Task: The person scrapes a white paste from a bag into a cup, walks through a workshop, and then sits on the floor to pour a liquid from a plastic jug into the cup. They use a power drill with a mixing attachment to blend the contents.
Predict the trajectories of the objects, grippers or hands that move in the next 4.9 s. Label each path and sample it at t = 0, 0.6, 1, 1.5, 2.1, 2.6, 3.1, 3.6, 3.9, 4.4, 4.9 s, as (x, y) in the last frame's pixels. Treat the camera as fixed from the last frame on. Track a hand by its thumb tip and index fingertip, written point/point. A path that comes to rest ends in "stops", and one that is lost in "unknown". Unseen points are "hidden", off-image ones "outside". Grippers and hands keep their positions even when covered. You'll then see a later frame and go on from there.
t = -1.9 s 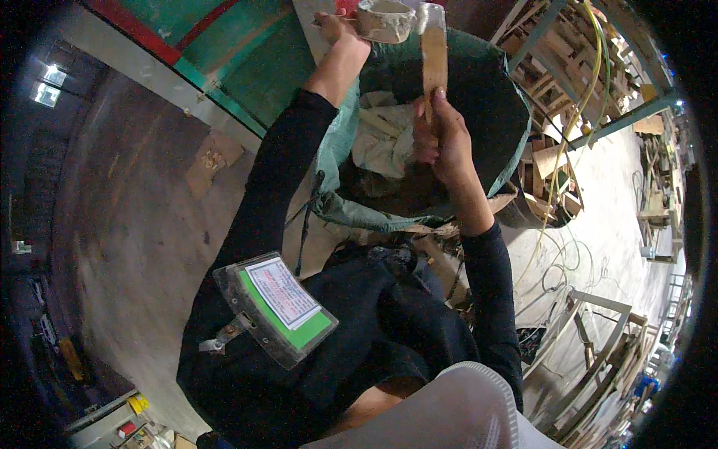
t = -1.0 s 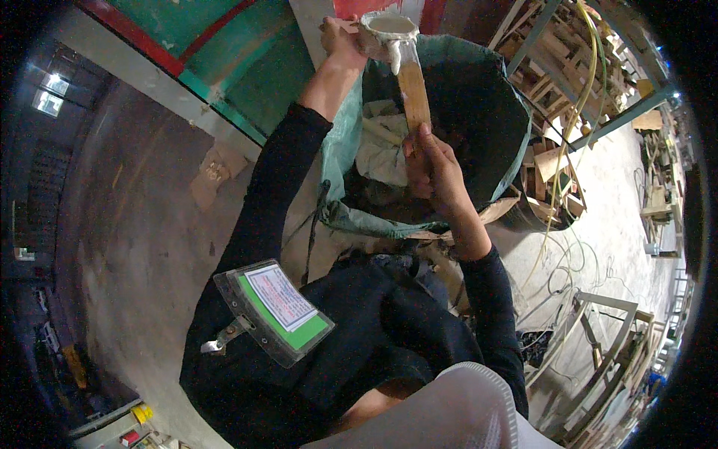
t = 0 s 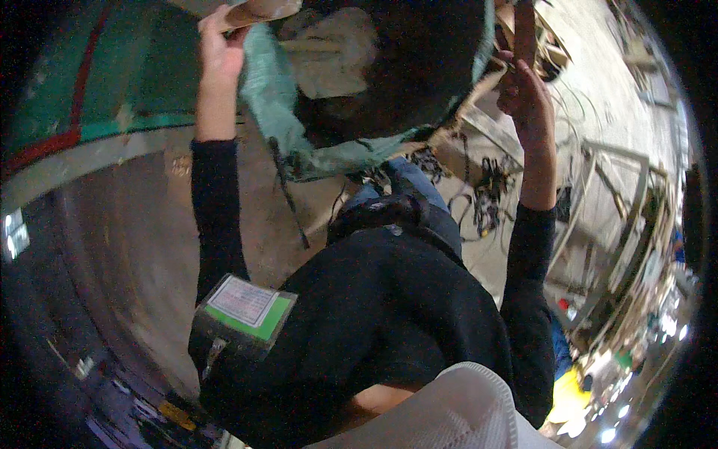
cardboard cup with white paste: (267, 9) (462, 69) (515, 106) (471, 129) (484, 127) stops
flat wooden stick: (524, 34) (571, 172) (548, 188) (528, 198) (561, 150) (566, 60) (433, 28) (418, 35) (405, 32) (382, 26) (377, 29)
white paper scrap: hidden hidden hidden hidden hidden hidden hidden hidden (304, 3) outside outside
left hand: (217, 13)/(225, 7) outside (505, 99)/(508, 99) (455, 131)/(452, 129) (495, 153)/(494, 156) (434, 85)/(430, 85) (294, 16)/(289, 20) (300, 19)/(294, 21) outside outside outside/(366, 8)
right hand: (522, 65)/(503, 58) (567, 174)/(563, 165) (544, 189)/(539, 181) (526, 202)/(520, 196) (560, 158)/(551, 153) (567, 84)/(552, 75) (443, 54)/(422, 65) (427, 60)/(408, 70) (411, 53)/(392, 62) (379, 40)/(360, 47) (372, 39)/(354, 48)

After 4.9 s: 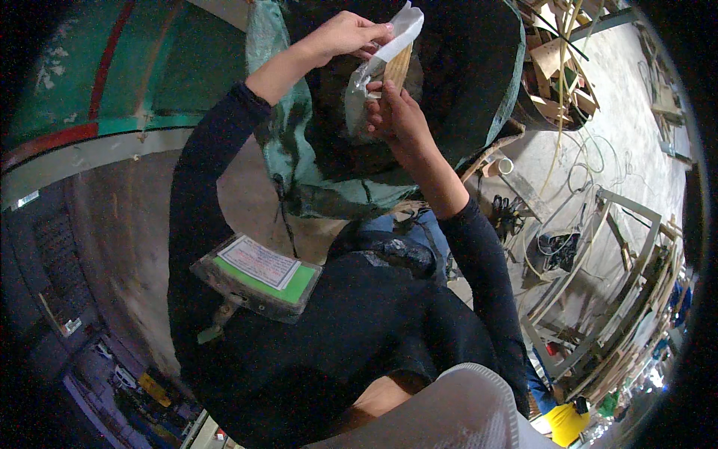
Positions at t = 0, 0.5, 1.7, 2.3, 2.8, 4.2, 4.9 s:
flat wooden stick: (396, 70) (397, 81) (415, 75) (418, 69) (420, 63) (425, 65) (493, 114)
white paper scrap: (398, 34) (404, 37) (418, 34) (425, 25) (430, 11) (409, 4) (370, 3)
left hand: (393, 32)/(390, 40) (409, 51)/(396, 60) (420, 25)/(422, 41) (425, 12)/(427, 26) outside/(429, 14) outside outside/(368, 3)
right hand: (389, 80)/(370, 86) (395, 82)/(374, 88) (415, 93)/(394, 101) (417, 88)/(397, 94) (419, 82)/(401, 88) (424, 89)/(406, 92) (490, 154)/(470, 155)

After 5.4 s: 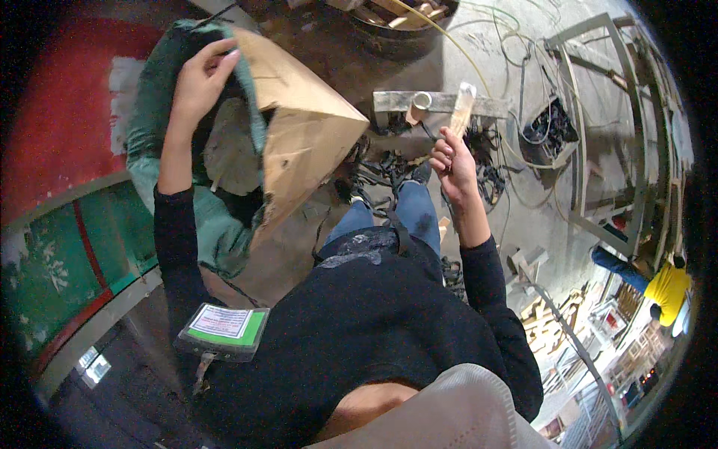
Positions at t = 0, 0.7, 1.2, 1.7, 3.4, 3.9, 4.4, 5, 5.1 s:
cardboard cup with white paste: (418, 107) (409, 114) (410, 111) (515, 95) hidden hidden hidden hidden hidden
flat wooden stick: (461, 113) (488, 221) (483, 213) (543, 159) hidden hidden hidden hidden hidden
left hand: (241, 54)/(237, 42) (406, 134)/(390, 135) (406, 117)/(405, 121) (510, 106)/(511, 118) unknown
right hand: (450, 131)/(441, 131) (485, 218)/(481, 218) (481, 212)/(475, 211) (542, 155)/(536, 146) unknown

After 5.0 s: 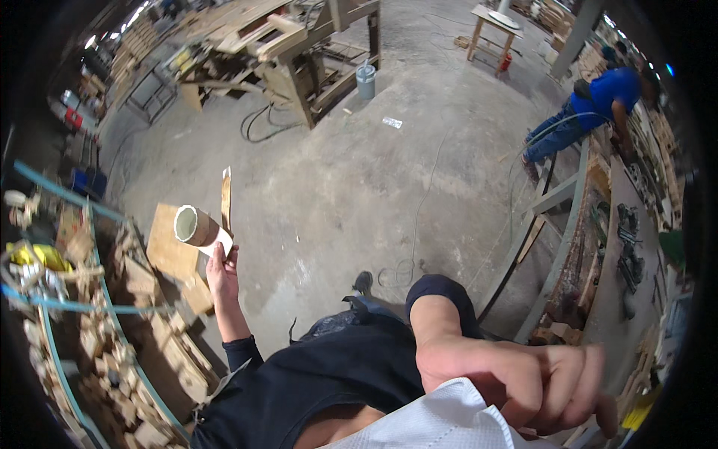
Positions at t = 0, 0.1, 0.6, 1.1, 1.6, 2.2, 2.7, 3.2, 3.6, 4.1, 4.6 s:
cardboard cup with white paste: (196, 228) (208, 186) (305, 67) (401, 23) (466, 19) (518, 26) (539, 28) (542, 25) (553, 30) (567, 40) (585, 53)
flat wooden stick: (226, 204) (241, 166) (333, 63) (421, 31) (480, 28) (528, 35) (548, 37) (549, 32) (559, 36) (570, 45) (586, 55)
left hand: (216, 245)/(219, 239) (228, 207)/(232, 201) (315, 82)/(321, 84) (402, 34)/(405, 38) (465, 25)/(467, 30) (517, 30)/(517, 34) (538, 31)/(539, 35) (543, 29)/(543, 33) (553, 32)/(552, 35) (564, 39)/(563, 41) (581, 50)/(580, 51)
right hand: (584, 437)/(557, 438) (626, 347)/(601, 344) (428, 77)/(422, 87) (449, 205)/(446, 206) (502, 117)/(498, 116) (526, 120)/(521, 119) (549, 99)/(546, 101) (560, 78)/(558, 79) (563, 63)/(561, 67) (569, 58)/(568, 60) (587, 59)/(586, 59)

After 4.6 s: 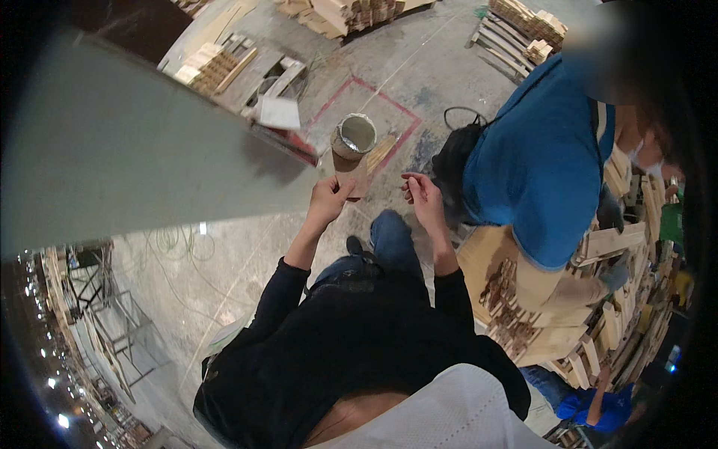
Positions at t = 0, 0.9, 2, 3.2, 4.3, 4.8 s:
cardboard cup with white paste: (353, 140) (454, 13) (543, 35) (605, 139) (618, 119) (618, 119)
flat wooden stick: (378, 155) (473, 27) (557, 54) (631, 199) hidden hidden
left hand: (352, 180)/(354, 184) (456, 30)/(457, 38) (532, 22)/(529, 29) (620, 153)/(624, 163) (491, 19)/(488, 19) outside/(421, 3)
right hand: (411, 180)/(403, 180) (486, 99)/(481, 95) (549, 48)/(547, 46) (628, 194)/(626, 200) (635, 109)/(636, 114) (547, 36)/(548, 41)

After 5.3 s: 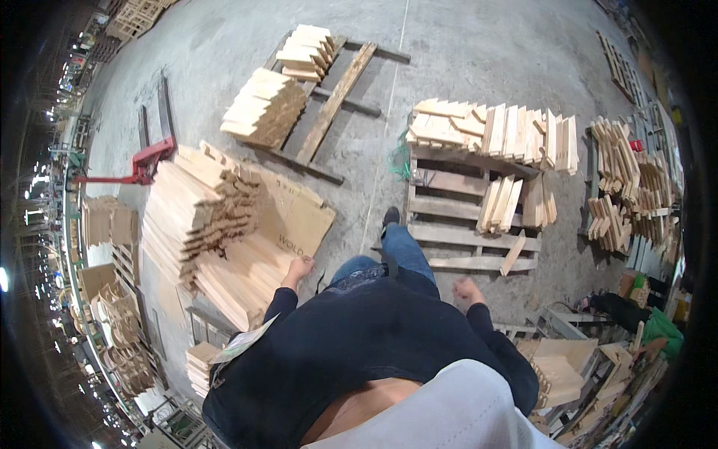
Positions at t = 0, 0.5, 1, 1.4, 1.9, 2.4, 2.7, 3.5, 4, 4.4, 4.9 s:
left hand: (312, 261)/(311, 262) (299, 149)/(298, 155) (376, 29)/(375, 33) (409, 1)/(408, 4) (477, 1)/(474, 3) (572, 25)/(568, 26) (585, 40)/(582, 39) (623, 101)/(621, 100) (624, 132)/(623, 133) (629, 123)/(627, 125) (667, 109)/(666, 110)
right hand: (451, 283)/(453, 287) (476, 126)/(478, 126) (478, 138)/(479, 144) (509, 89)/(508, 93) (571, 74)/(569, 77) (568, 92)/(566, 91) (606, 107)/(603, 109) (634, 98)/(636, 104) (640, 112)/(641, 118) (638, 106)/(638, 110) (661, 109)/(660, 113)

